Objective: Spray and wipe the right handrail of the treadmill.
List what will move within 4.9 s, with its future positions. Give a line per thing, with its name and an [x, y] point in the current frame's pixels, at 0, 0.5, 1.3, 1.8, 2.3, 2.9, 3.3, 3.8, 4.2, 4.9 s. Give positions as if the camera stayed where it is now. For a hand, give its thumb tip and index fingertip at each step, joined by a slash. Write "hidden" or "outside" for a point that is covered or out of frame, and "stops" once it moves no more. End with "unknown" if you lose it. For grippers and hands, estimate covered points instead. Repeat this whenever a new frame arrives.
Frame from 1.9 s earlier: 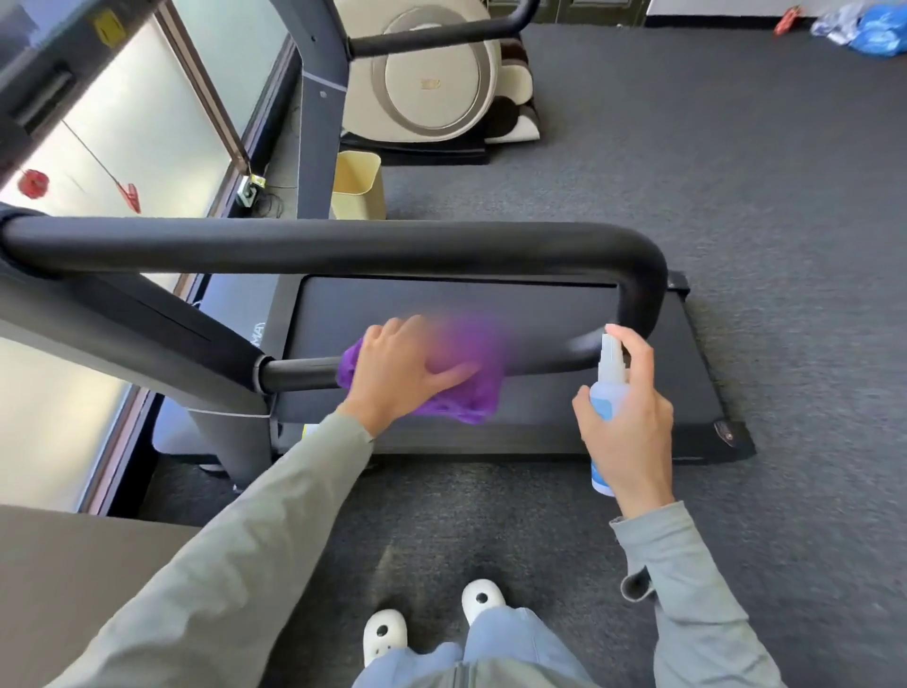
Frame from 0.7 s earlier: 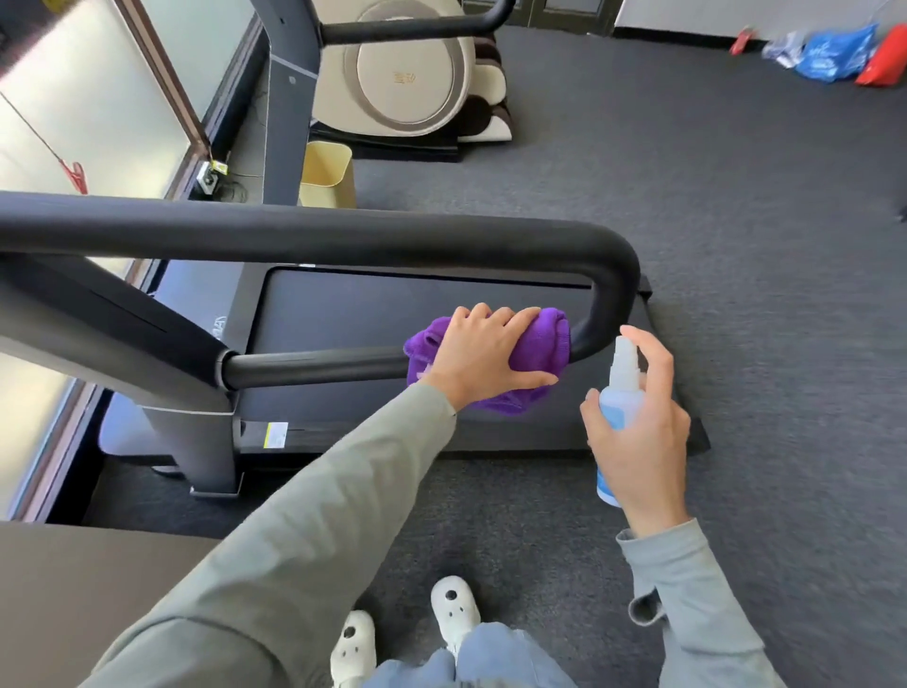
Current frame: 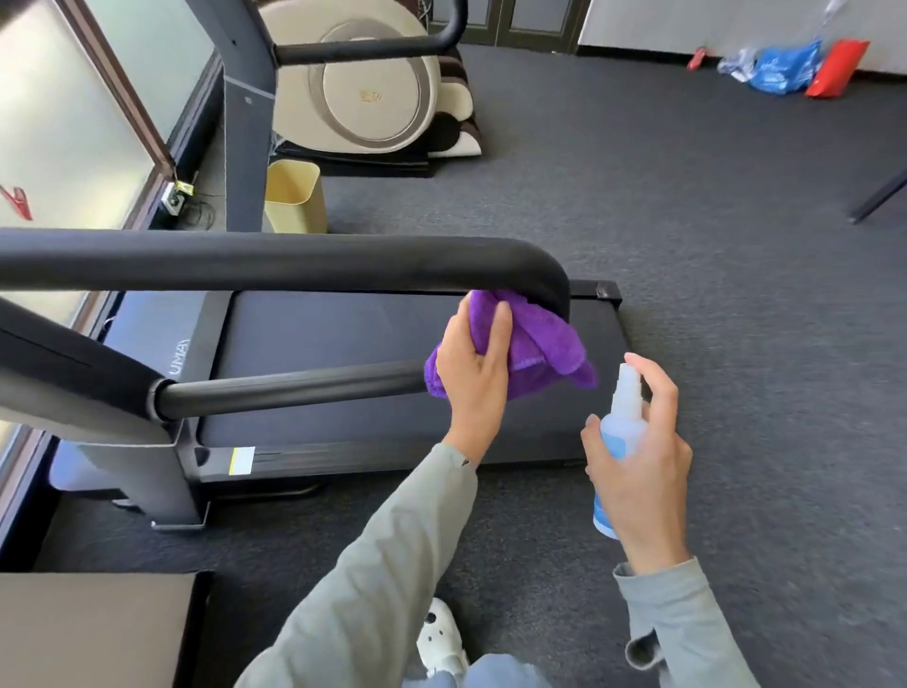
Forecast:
purple cleaning cloth: [513, 348] [468, 371] [340, 383] [248, 397] [240, 459] [242, 417] [238, 416] [260, 413] [333, 397] [420, 385]
white spray bottle with blue label: [622, 450] [597, 441] [493, 439] [427, 451] [393, 441] [400, 431] [411, 424] [420, 431] [444, 436] [557, 442]
left hand: [498, 302]/[502, 303] [509, 381]/[470, 337] [377, 409]/[357, 347] [316, 413]/[286, 355] [218, 442]/[184, 435] [177, 368]/[205, 387] [182, 373]/[208, 399] [199, 365]/[218, 398] [304, 350]/[290, 406] [413, 344]/[408, 354]
right hand: [591, 421]/[623, 364] [569, 416]/[598, 356] [469, 416]/[479, 352] [403, 429]/[404, 364] [367, 424]/[358, 359] [376, 418]/[364, 355] [387, 412]/[382, 347] [394, 419]/[386, 357] [415, 423]/[410, 362] [522, 428]/[534, 368]

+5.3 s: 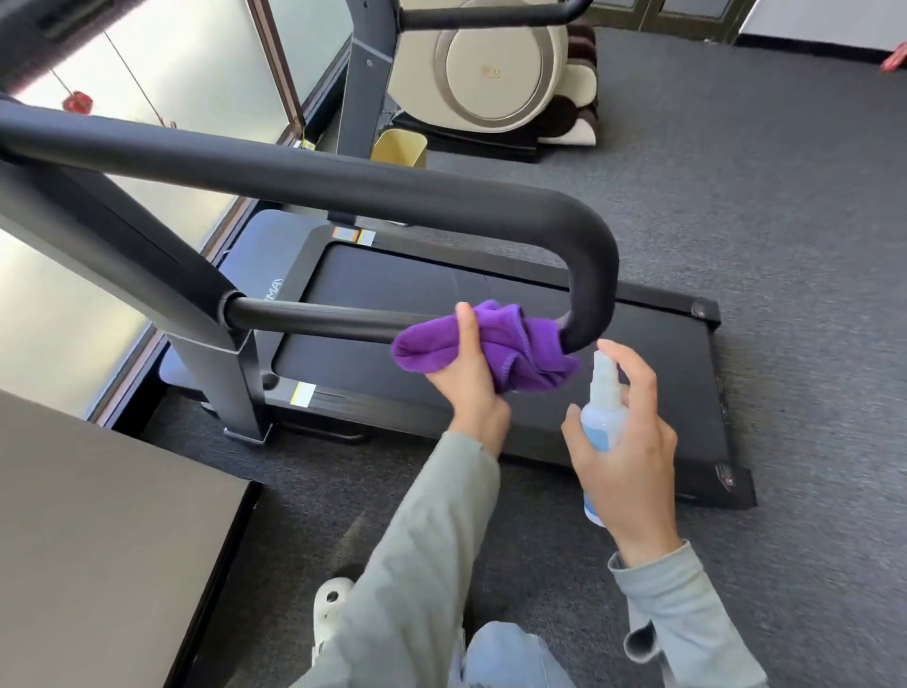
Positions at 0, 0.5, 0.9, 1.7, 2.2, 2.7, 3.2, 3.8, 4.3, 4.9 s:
purple cleaning cloth: [486, 348] [396, 356] [318, 327] [156, 315] [118, 302] [216, 309] [152, 356] [165, 374] [233, 382] [209, 364]
white spray bottle with blue label: [602, 437] [528, 411] [451, 405] [196, 212] [226, 223] [412, 284] [305, 358] [353, 368] [474, 414] [441, 383]
left hand: [468, 303]/[465, 317] [368, 310]/[366, 334] [295, 289]/[288, 341] [137, 264]/[142, 264] [89, 244]/[116, 244] [212, 255]/[196, 246] [142, 302]/[132, 298] [157, 324]/[148, 315] [235, 337]/[221, 320] [208, 315]/[194, 310]
right hand: [570, 414]/[599, 351] [497, 391]/[513, 322] [426, 385]/[429, 317] [198, 199]/[119, 62] [228, 209]/[172, 90] [405, 250]/[406, 148] [299, 348]/[287, 270] [347, 358]/[344, 296] [466, 386]/[484, 335] [428, 363]/[435, 295]

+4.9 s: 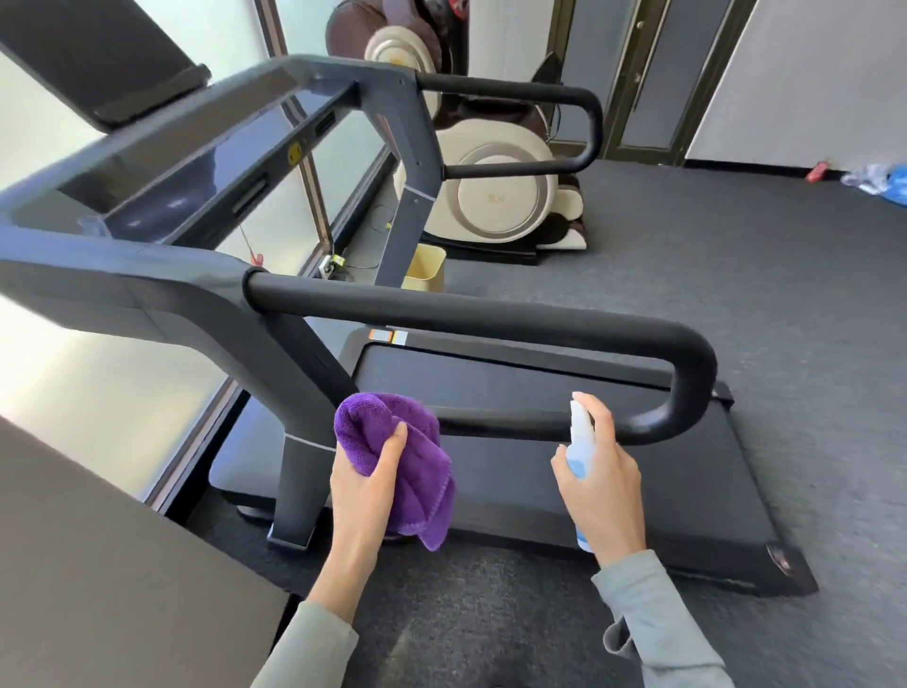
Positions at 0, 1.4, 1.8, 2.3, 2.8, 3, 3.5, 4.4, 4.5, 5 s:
purple cleaning cloth: [400, 462] [444, 325] [336, 321] [339, 315] [419, 326] [359, 314] [567, 343] [546, 342] [562, 342] [638, 342]
white spray bottle with blue label: [582, 470] [517, 441] [510, 434] [541, 438] [570, 447] [606, 466] [734, 435] [811, 444] [809, 438] [838, 437]
left hand: [398, 422]/[388, 418] [493, 271]/[476, 282] [374, 248]/[356, 277] [391, 258]/[353, 277] [482, 282]/[435, 293] [410, 271]/[373, 279] [638, 292]/[580, 311] [619, 281]/[550, 296] [645, 283]/[582, 303] [736, 344]/[691, 344]
right hand: [562, 452]/[573, 397] [491, 427]/[495, 373] [485, 420]/[491, 363] [510, 424]/[520, 368] [543, 424]/[563, 367] [573, 441]/[600, 384] [685, 413]/[723, 355] [757, 418]/[804, 362] [758, 414]/[805, 358] [787, 408]/[843, 356]

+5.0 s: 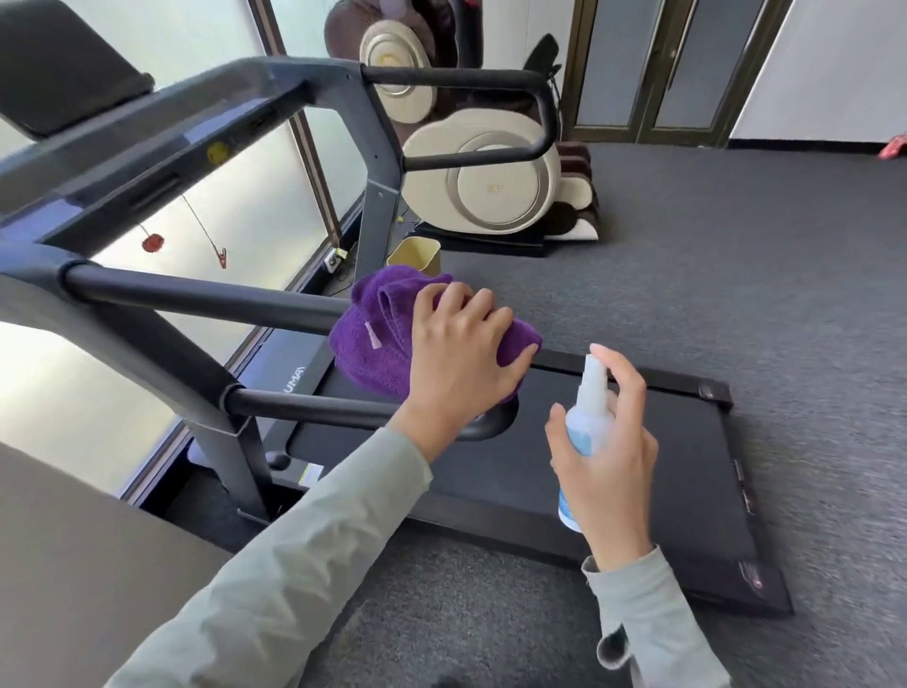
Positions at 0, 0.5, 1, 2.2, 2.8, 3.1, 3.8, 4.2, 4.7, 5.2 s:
purple cleaning cloth: [422, 335] [440, 335] [463, 373] [466, 409] [431, 409] [418, 413] [371, 410] [315, 405] [415, 418] [273, 404]
white spray bottle with blue label: [587, 441] [597, 446] [592, 457] [580, 472] [487, 470] [436, 480] [434, 476] [416, 454] [445, 451] [387, 444]
left hand: [527, 339]/[486, 338] [520, 365]/[497, 340] [525, 376]/[462, 339] [511, 431]/[470, 389] [458, 428]/[463, 362] [442, 423]/[436, 392] [436, 384]/[434, 406] [361, 387]/[355, 395] [467, 394]/[465, 400] [302, 382]/[296, 399]
right hand: [555, 408]/[591, 353] [564, 415]/[599, 360] [558, 429]/[592, 371] [547, 443]/[573, 387] [467, 444]/[486, 390] [429, 450]/[453, 401] [429, 446]/[448, 399] [411, 429]/[424, 382] [433, 426]/[451, 375] [379, 421]/[391, 374]

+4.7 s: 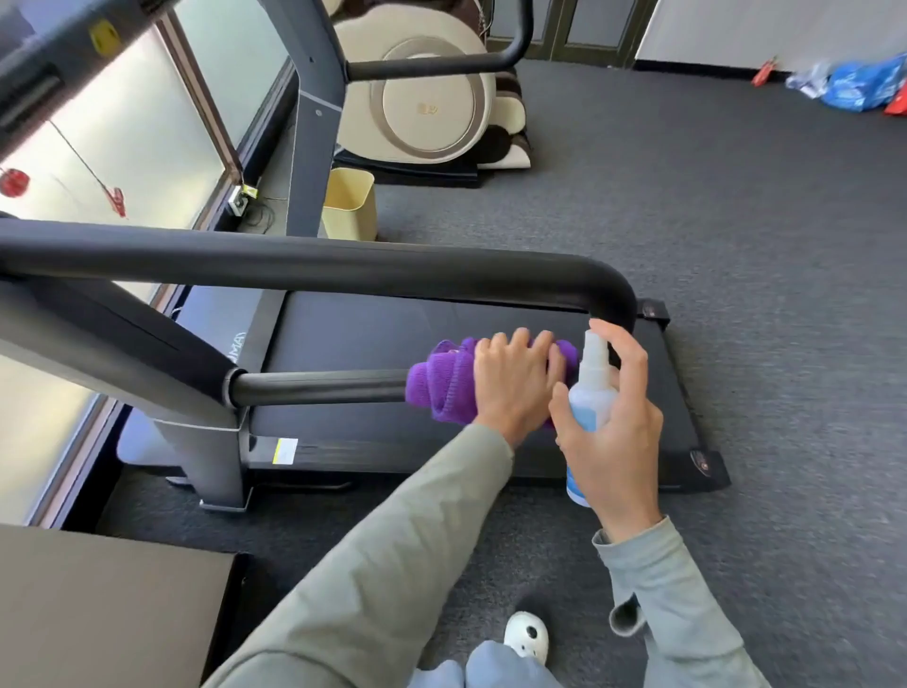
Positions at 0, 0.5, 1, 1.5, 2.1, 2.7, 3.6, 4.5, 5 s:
purple cleaning cloth: [482, 380] [301, 388] [387, 386] [286, 388] [354, 389] [480, 381] [525, 378] [435, 381] [412, 386]
white spray bottle with blue label: [591, 417] [517, 420] [493, 433] [485, 430] [535, 411] [649, 428] [727, 403] [723, 418] [657, 412]
left hand: [546, 347]/[533, 353] [336, 357]/[325, 378] [445, 353]/[430, 366] [333, 352]/[319, 373] [397, 359]/[375, 373] [553, 352]/[529, 358] [576, 328]/[561, 324] [493, 402]/[459, 348] [471, 387]/[423, 369]
right hand: [555, 389]/[592, 330] [487, 393]/[512, 337] [467, 402]/[494, 346] [459, 401]/[479, 344] [505, 383]/[532, 324] [613, 401]/[652, 338] [685, 375]/[736, 309] [684, 388]/[736, 326] [616, 382]/[660, 319]

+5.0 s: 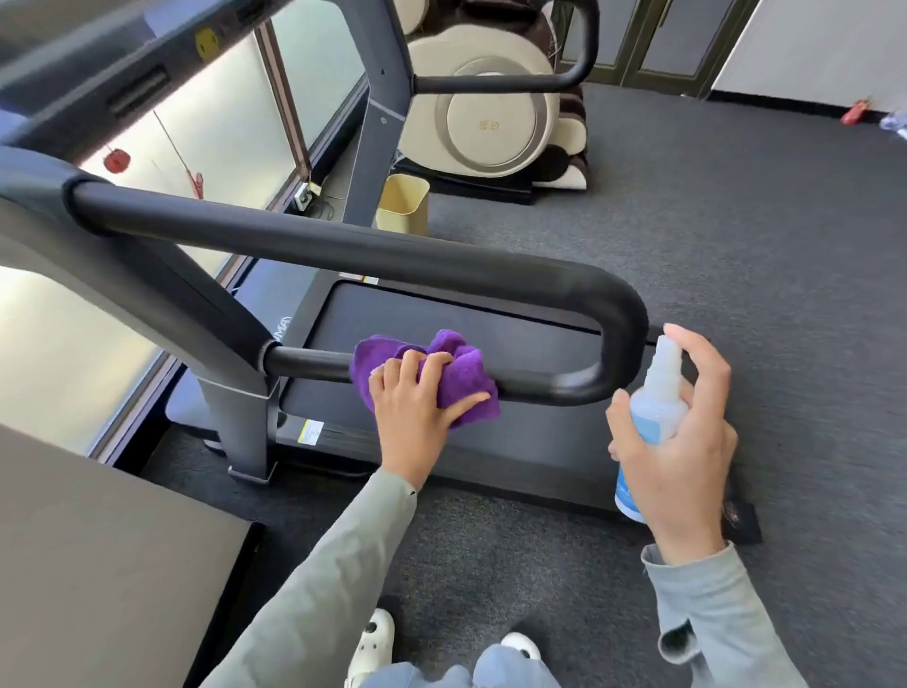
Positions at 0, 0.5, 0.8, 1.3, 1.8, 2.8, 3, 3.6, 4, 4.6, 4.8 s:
purple cleaning cloth: [427, 376] [346, 387] [336, 380] [325, 379] [382, 382] [504, 401] [505, 418] [274, 282] [234, 248] [416, 281] [482, 296]
white spray bottle with blue label: [653, 427] [588, 417] [578, 410] [581, 411] [608, 402] [704, 422] [683, 415] [506, 345] [478, 334] [624, 364] [688, 374]
left hand: [482, 384]/[439, 362] [309, 357]/[302, 385] [286, 340]/[301, 372] [271, 338]/[292, 371] [352, 334]/[350, 377] [487, 352]/[469, 380] [468, 374]/[466, 394] [182, 233]/[241, 264] [172, 158]/[199, 232] [385, 194]/[364, 261] [469, 208]/[434, 268]
right hand: [617, 394]/[665, 335] [555, 392]/[584, 329] [545, 388]/[574, 325] [548, 389]/[575, 328] [574, 382]/[602, 324] [659, 399]/[696, 338] [634, 393]/[674, 330] [464, 324]/[488, 238] [439, 314]/[455, 235] [579, 341]/[620, 263] [640, 348]/[689, 272]

